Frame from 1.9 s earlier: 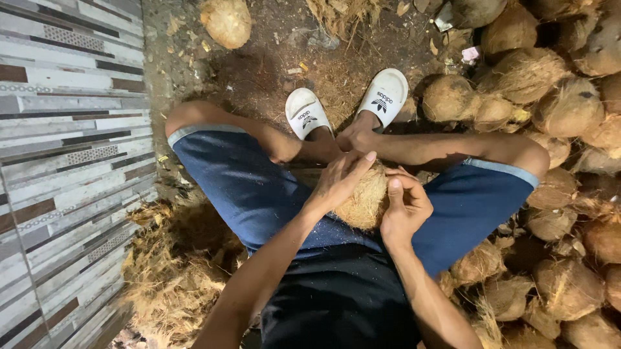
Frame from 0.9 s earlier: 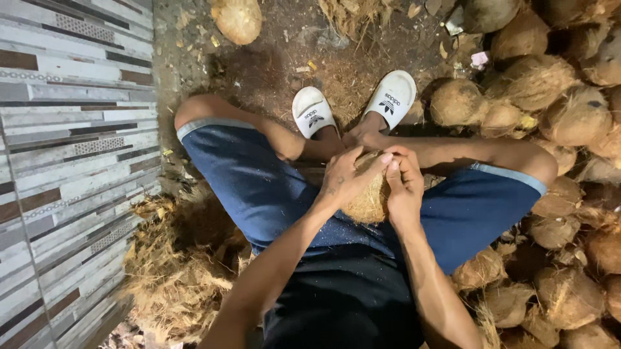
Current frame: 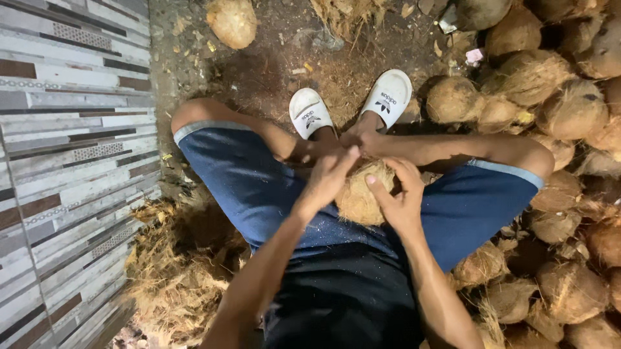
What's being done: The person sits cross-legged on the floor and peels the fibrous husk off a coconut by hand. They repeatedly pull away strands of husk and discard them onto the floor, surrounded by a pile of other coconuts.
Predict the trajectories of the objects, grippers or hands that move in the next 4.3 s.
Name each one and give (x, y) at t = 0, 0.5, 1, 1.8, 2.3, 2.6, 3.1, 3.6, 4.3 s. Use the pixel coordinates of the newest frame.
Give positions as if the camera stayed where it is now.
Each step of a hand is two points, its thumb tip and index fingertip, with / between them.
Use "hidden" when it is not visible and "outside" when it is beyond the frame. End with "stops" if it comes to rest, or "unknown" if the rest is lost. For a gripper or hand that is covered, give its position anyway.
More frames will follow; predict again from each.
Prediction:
partly husked coconut: (365, 194) (372, 205) (365, 194) stops
left hand: (359, 149)/(365, 151) (377, 161)/(380, 177) (372, 144)/(376, 140) (367, 151)/(374, 156) (369, 154)/(373, 161) (367, 149)/(373, 153) (386, 164)/(379, 162) (384, 158)/(377, 158) (384, 168)/(373, 167)
right hand: (365, 177)/(380, 161) (394, 167)/(382, 163) (381, 143)/(382, 157) (375, 176)/(381, 163) (372, 166)/(390, 164) (378, 162)/(382, 175) (384, 176)/(388, 180) (379, 164)/(383, 193) (381, 174)/(400, 195)

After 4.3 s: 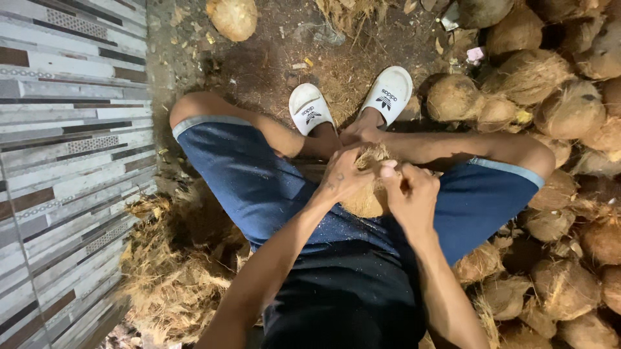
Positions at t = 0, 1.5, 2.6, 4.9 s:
partly husked coconut: (367, 187) (367, 186) (364, 182) (361, 144)
tuft of husk fibers: hidden (400, 188) (392, 134) hidden
left hand: (386, 164)/(375, 163) (387, 156)/(380, 162) (377, 159)/(370, 154) (373, 139)/(362, 151)
right hand: (384, 170)/(402, 192) (387, 177)/(394, 206) (391, 136)/(388, 121) (370, 37)/(369, 33)

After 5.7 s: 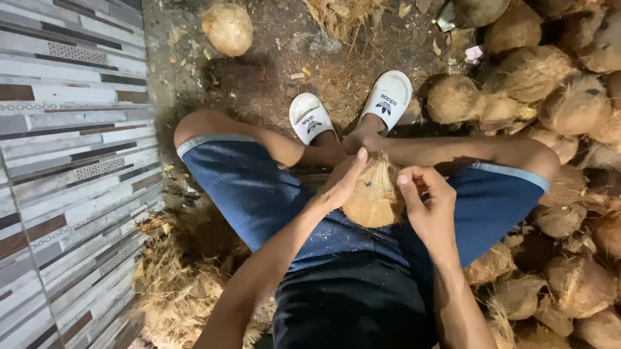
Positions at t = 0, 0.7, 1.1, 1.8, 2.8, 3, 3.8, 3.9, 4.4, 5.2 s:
left hand: (369, 150)/(369, 159) (373, 156)/(372, 158) (403, 166)/(383, 153) (402, 169)/(381, 149) (414, 157)/(385, 144) (407, 158)/(385, 145) (397, 163)/(383, 153) (397, 162)/(382, 151) (402, 170)/(387, 147) (380, 158)/(375, 147)
right hand: (401, 175)/(401, 173) (385, 180)/(393, 179) (396, 175)/(401, 169) (405, 171)/(406, 171) (412, 167)/(407, 189) (415, 169)/(409, 192) (403, 166)/(405, 195) (404, 169)/(408, 196) (393, 174)/(414, 204) (389, 171)/(411, 198)

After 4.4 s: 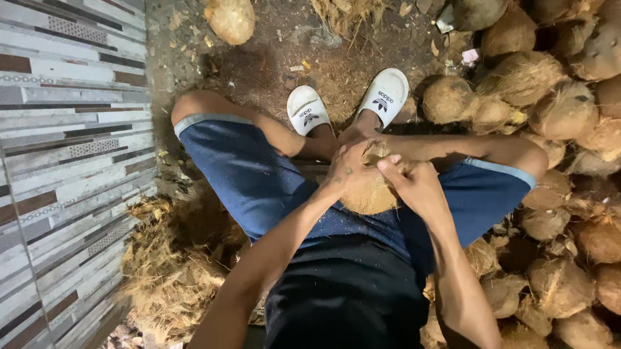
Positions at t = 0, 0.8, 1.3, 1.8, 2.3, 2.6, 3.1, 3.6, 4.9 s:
tuft of husk fibers: hidden (402, 170) (409, 180) (424, 200) (408, 223) (410, 224) (439, 231) (401, 158) (362, 11)
left hand: (395, 163)/(381, 140) (374, 150)/(370, 139) (373, 149)/(368, 140) (366, 145)/(365, 146) (368, 144)/(365, 146) (368, 146)/(365, 144) (370, 149)/(364, 157) (372, 152)/(367, 151) unknown
right hand: (386, 165)/(405, 195) (382, 161)/(401, 189) (397, 169)/(399, 192) (415, 191)/(416, 212) (393, 221)/(397, 239) (391, 215)/(386, 233) (425, 222)/(423, 235) (385, 156)/(398, 163) (356, 14)/(353, 10)

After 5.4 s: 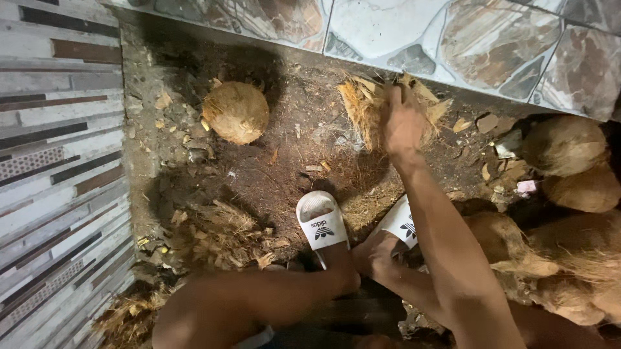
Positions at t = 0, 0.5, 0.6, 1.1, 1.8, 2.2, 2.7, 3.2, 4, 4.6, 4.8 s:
right hand: (389, 104)/(388, 98) (393, 119)/(393, 106) (404, 134)/(403, 115) outside/(418, 334) outside outside outside outside outside outside outside

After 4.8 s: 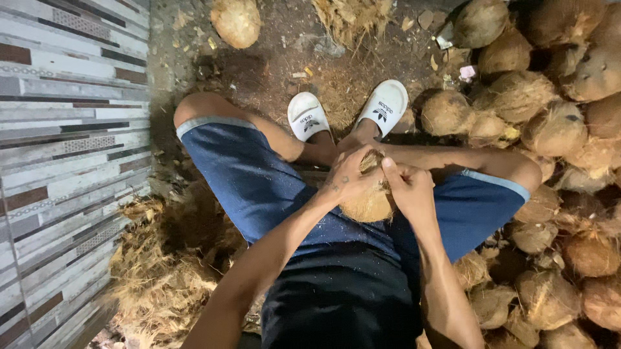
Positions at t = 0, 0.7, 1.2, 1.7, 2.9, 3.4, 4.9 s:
tuft of husk fibers: hidden hidden hidden (382, 174) (425, 167) (396, 132) (357, 3)
left hand: (382, 162)/(372, 138) (390, 162)/(377, 143) (384, 151)/(374, 155) (373, 150)/(362, 144) (387, 175)/(375, 146) (384, 184)/(376, 160) unknown
right hand: (387, 162)/(396, 192) (397, 169)/(393, 203) (388, 162)/(391, 190) (398, 163)/(395, 189) (412, 148)/(404, 151) (393, 124)/(391, 112) (348, 7)/(359, 3)

